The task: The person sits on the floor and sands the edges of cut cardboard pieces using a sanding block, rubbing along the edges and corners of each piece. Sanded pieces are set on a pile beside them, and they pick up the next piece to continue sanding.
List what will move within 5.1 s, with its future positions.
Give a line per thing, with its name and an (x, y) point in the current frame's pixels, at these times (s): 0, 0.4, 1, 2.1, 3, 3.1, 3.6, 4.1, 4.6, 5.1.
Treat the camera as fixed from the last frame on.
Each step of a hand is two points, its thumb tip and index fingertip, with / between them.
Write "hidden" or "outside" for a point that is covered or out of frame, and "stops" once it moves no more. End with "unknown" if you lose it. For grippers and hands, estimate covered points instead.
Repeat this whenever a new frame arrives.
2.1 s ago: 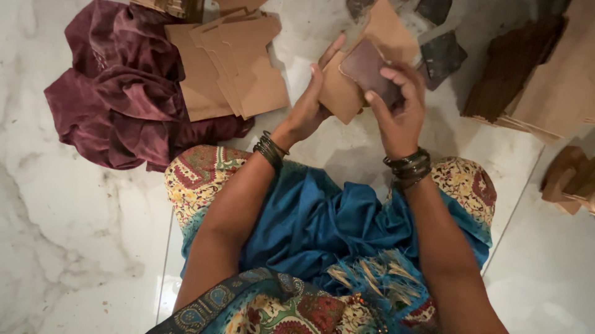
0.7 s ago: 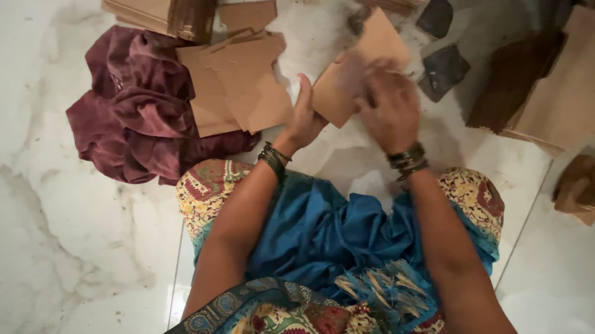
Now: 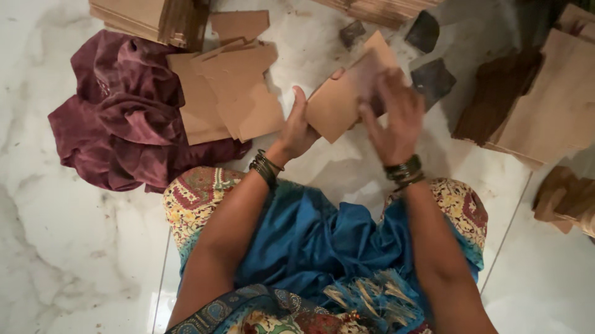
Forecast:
notched tan cardboard piece: (351, 88) (344, 92) (353, 76) (351, 74) (351, 76) (347, 75) (354, 89) (356, 104) (355, 115) (356, 115)
maroon sandpaper block: (374, 82) (380, 77) (339, 97) (319, 107) (347, 96) (323, 120) (327, 122) (366, 102) (407, 87) (408, 85)
left hand: (295, 86)/(339, 83) (295, 86)/(337, 78) (291, 80)/(333, 71) (283, 79)/(332, 65) (283, 79)/(331, 64) (279, 84)/(323, 66) (285, 102)/(330, 82) (320, 103)/(347, 92) (320, 118)/(348, 97) (321, 133)/(347, 99)
right hand: (363, 106)/(381, 78) (369, 101)/(388, 72) (339, 120)/(352, 92) (325, 132)/(335, 104) (346, 120)/(359, 94) (330, 141)/(336, 116) (328, 140)/(335, 117) (361, 122)/(379, 95) (396, 110)/(420, 85) (404, 108)/(419, 83)

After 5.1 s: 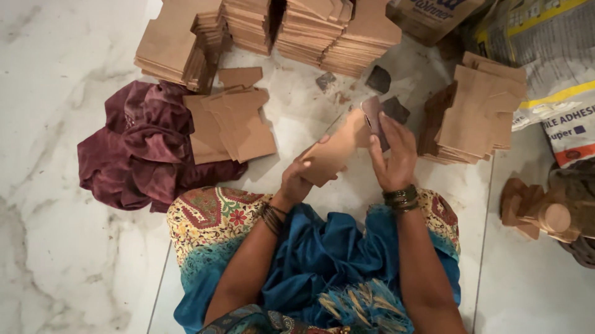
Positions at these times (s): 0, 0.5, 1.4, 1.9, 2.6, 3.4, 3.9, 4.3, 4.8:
notched tan cardboard piece: (337, 148) (340, 153) (341, 134) (340, 130) (331, 123) (332, 135) (313, 147) (293, 141) (293, 148)
maroon sandpaper block: (375, 121) (371, 124) (311, 149) (313, 146) (306, 149) (352, 130) (330, 155) (300, 159) (323, 152)
left hand: (308, 163)/(328, 137) (329, 160)/(337, 148) (324, 158)/(328, 149) (320, 156)/(326, 146) (316, 150)/(318, 142) (317, 158)/(326, 142) (304, 155)/(316, 140) (272, 136)/(289, 129) (264, 140)/(276, 130)
right hand: (375, 139)/(383, 118) (375, 143)/(376, 122) (319, 174)/(318, 153) (325, 173)/(319, 154) (318, 177)/(313, 158) (366, 146)/(362, 128) (335, 159)/(331, 146) (307, 179)/(306, 159) (318, 163)/(321, 146)

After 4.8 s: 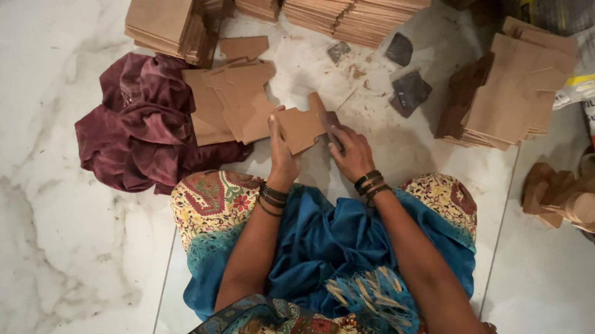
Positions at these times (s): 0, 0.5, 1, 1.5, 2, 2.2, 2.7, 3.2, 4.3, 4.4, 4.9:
notched tan cardboard piece: (301, 125) (299, 125) (317, 119) (323, 115) (334, 112) (330, 116) (332, 112) (333, 113) (345, 118) stops
maroon sandpaper block: (333, 130) (325, 130) (329, 119) (334, 111) (334, 111) (302, 132) (337, 114) (346, 112) (416, 91) (402, 90) (349, 111)
left hand: (271, 117)/(284, 105) (282, 117)/(280, 105) (317, 133)/(317, 120) (318, 128)/(318, 117) (322, 131)/(323, 119) (316, 135)/(319, 118) (323, 131)/(322, 115) (323, 131)/(324, 115) (329, 136)/(332, 120) stops
right hand: (328, 141)/(331, 123) (322, 147)/(323, 128) (330, 140)/(331, 116) (338, 136)/(338, 112) (341, 137)/(340, 112) (317, 161)/(313, 139) (351, 138)/(350, 116) (362, 134)/(358, 112) (415, 113)/(423, 91) (403, 119)/(407, 97) (363, 136)/(359, 115)

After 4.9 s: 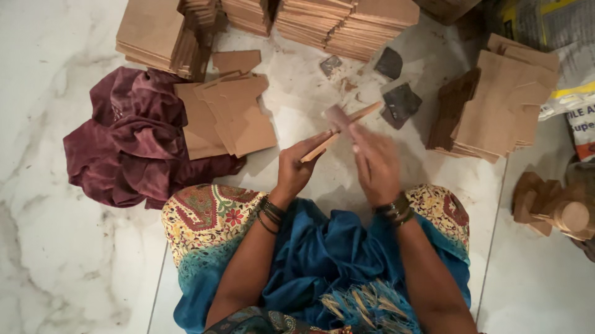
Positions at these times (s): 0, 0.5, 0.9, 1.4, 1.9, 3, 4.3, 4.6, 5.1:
notched tan cardboard piece: (338, 132) (335, 130) (316, 133) (311, 129) (325, 110) (327, 111) (335, 126) (335, 134) (344, 135)
maroon sandpaper block: (341, 122) (343, 126) (330, 138) (315, 138) (364, 110) (311, 138) (340, 125) (348, 121) (349, 145)
left hand: (322, 150)/(327, 131) (311, 153)/(327, 134) (305, 146)/(306, 123) (288, 118)/(306, 126) (283, 103)/(314, 91) (266, 108)/(317, 95) (285, 112)/(332, 112) (305, 119)/(347, 115) (313, 122)/(354, 121)
right hand: (356, 147)/(352, 126) (359, 146)/(357, 128) (340, 149)/(338, 133) (322, 155)/(316, 135) (365, 145)/(364, 119) (320, 165)/(316, 143) (334, 154)/(341, 126) (344, 147)/(350, 119) (331, 155)/(340, 140)

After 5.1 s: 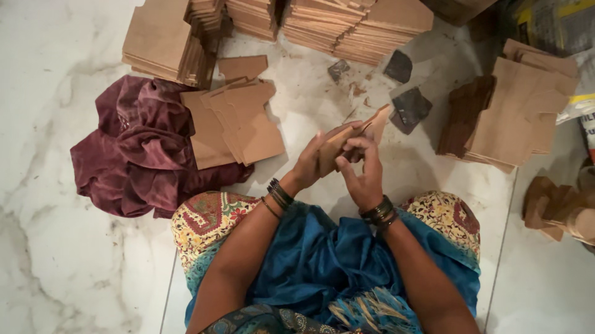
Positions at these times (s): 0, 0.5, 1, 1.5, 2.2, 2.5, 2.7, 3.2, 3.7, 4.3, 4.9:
notched tan cardboard piece: (351, 139) (334, 128) (326, 106) (312, 103) (312, 107) (301, 105) (309, 110) (301, 107) (302, 112) (299, 105) (324, 107)
maroon sandpaper block: (356, 148) (358, 136) (351, 156) (344, 163) (335, 163) (345, 164) (332, 161) (347, 153) (344, 152) (324, 165) (364, 161)
left hand: (320, 126)/(361, 125) (297, 118)/(329, 109) (313, 141)/(306, 83) (289, 112)/(321, 91) (307, 120)/(335, 99) (298, 118)/(324, 98) (302, 118)/(331, 104) (297, 120)/(323, 98) (283, 115)/(326, 99) (284, 111)/(318, 97) (334, 132)/(321, 108)
right hand: (338, 158)/(348, 143) (360, 154)/(379, 133) (363, 152)/(370, 128) (336, 169)/(351, 140) (331, 170)/(341, 142) (344, 170)/(353, 145) (330, 170)/(337, 144) (346, 160)/(353, 136) (341, 164)/(354, 137) (331, 179)/(332, 157) (378, 159)/(369, 144)

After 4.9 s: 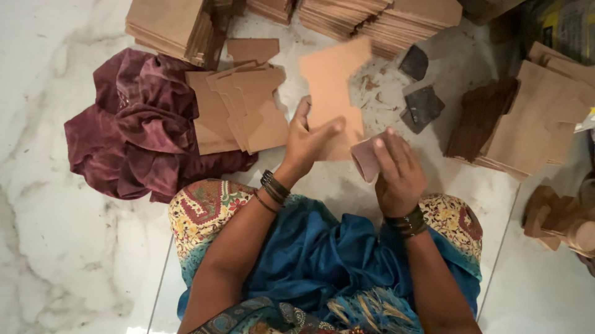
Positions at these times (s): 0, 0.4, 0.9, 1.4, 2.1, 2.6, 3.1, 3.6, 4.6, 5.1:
notched tan cardboard piece: (332, 99) (346, 110) (364, 121) (369, 129) (365, 127) (363, 132) (358, 135) (364, 138) (358, 119) (334, 108)
maroon sandpaper block: (370, 158) (386, 154) (388, 146) (394, 140) (393, 158) (430, 130) (380, 144) (387, 147) (406, 133) (369, 141)
left hand: (341, 126)/(329, 100) (349, 136)/(341, 104) (361, 149)/(355, 114) (363, 159)/(361, 120) (355, 158)/(352, 111) (352, 146)/(350, 122) (358, 148)/(368, 132) (344, 133)/(361, 128) (340, 130)/(288, 98) (302, 103)/(337, 88)
right hand: (384, 157)/(377, 141) (389, 159)/(391, 133) (389, 151)/(396, 129) (392, 144)/(397, 123) (393, 156)/(385, 141) (422, 150)/(456, 121) (383, 162)/(403, 123) (398, 161)/(398, 134) (396, 152)/(413, 121) (378, 158)/(375, 138)

